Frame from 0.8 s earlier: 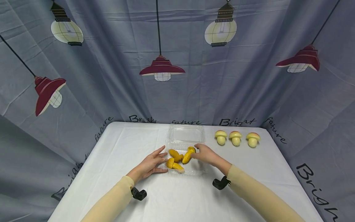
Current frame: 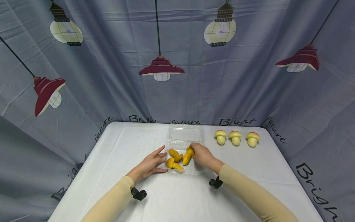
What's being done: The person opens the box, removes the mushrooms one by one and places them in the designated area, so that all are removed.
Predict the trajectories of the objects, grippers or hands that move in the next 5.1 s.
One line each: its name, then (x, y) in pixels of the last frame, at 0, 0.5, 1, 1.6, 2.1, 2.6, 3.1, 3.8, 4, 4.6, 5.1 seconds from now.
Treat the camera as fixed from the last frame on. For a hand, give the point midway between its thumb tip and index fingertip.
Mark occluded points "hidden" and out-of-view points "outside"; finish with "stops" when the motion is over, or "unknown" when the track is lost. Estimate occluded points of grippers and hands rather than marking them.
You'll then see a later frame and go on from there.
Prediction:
yellow-orange mushroom: (189, 155) (190, 159) (190, 159) (189, 159) (188, 160) (188, 160) (188, 159) (189, 153) (190, 150) (199, 143) (208, 141)
right hand: (195, 152) (193, 153) (193, 155) (193, 157) (190, 159) (190, 159) (190, 159) (193, 152) (194, 149) (202, 142) (212, 138)

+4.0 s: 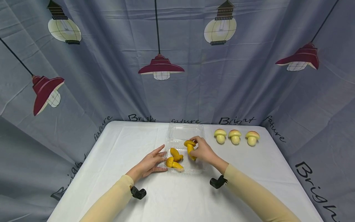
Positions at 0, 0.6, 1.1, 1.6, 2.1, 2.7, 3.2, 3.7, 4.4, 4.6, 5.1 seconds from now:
yellow-orange mushroom: (190, 149) (199, 142) (208, 140) (216, 139) (220, 141) (223, 146) (223, 150) (222, 153) stops
right hand: (194, 148) (202, 141) (212, 138) (220, 137) (224, 140) (227, 144) (227, 147) (226, 151) stops

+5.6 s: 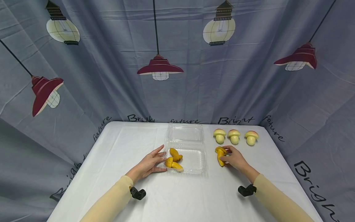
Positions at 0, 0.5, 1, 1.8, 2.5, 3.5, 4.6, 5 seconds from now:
right hand: (225, 154) (226, 153) (229, 153) (234, 143) (220, 140) (198, 147) (182, 152) (179, 156)

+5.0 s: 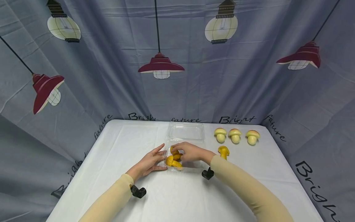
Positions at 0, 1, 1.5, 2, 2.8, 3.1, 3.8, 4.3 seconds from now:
darker yellow-orange mushroom: (176, 154) (179, 157) (184, 158) (185, 158) (185, 159) (184, 159) (185, 152) (193, 145)
right hand: (180, 155) (183, 159) (187, 161) (186, 156) (187, 158) (186, 158) (188, 153) (196, 145)

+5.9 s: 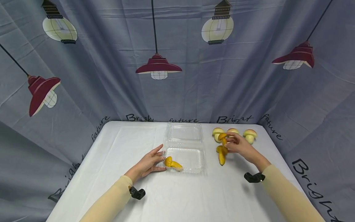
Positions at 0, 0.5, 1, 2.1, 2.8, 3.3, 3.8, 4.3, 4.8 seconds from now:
darker yellow-orange mushroom: (224, 141) (231, 145) (236, 149) (239, 154) stops
right hand: (229, 139) (236, 143) (240, 147) (243, 152) (243, 153) (243, 153) (247, 151) (240, 143) (221, 141)

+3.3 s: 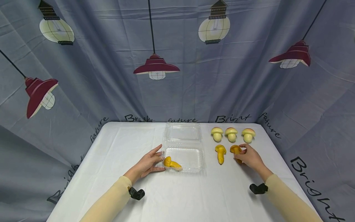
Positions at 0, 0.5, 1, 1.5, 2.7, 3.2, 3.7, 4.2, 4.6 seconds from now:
right hand: (242, 152) (245, 150) (239, 142) (219, 140) (186, 146) (180, 153) (177, 158) (175, 160) (174, 161)

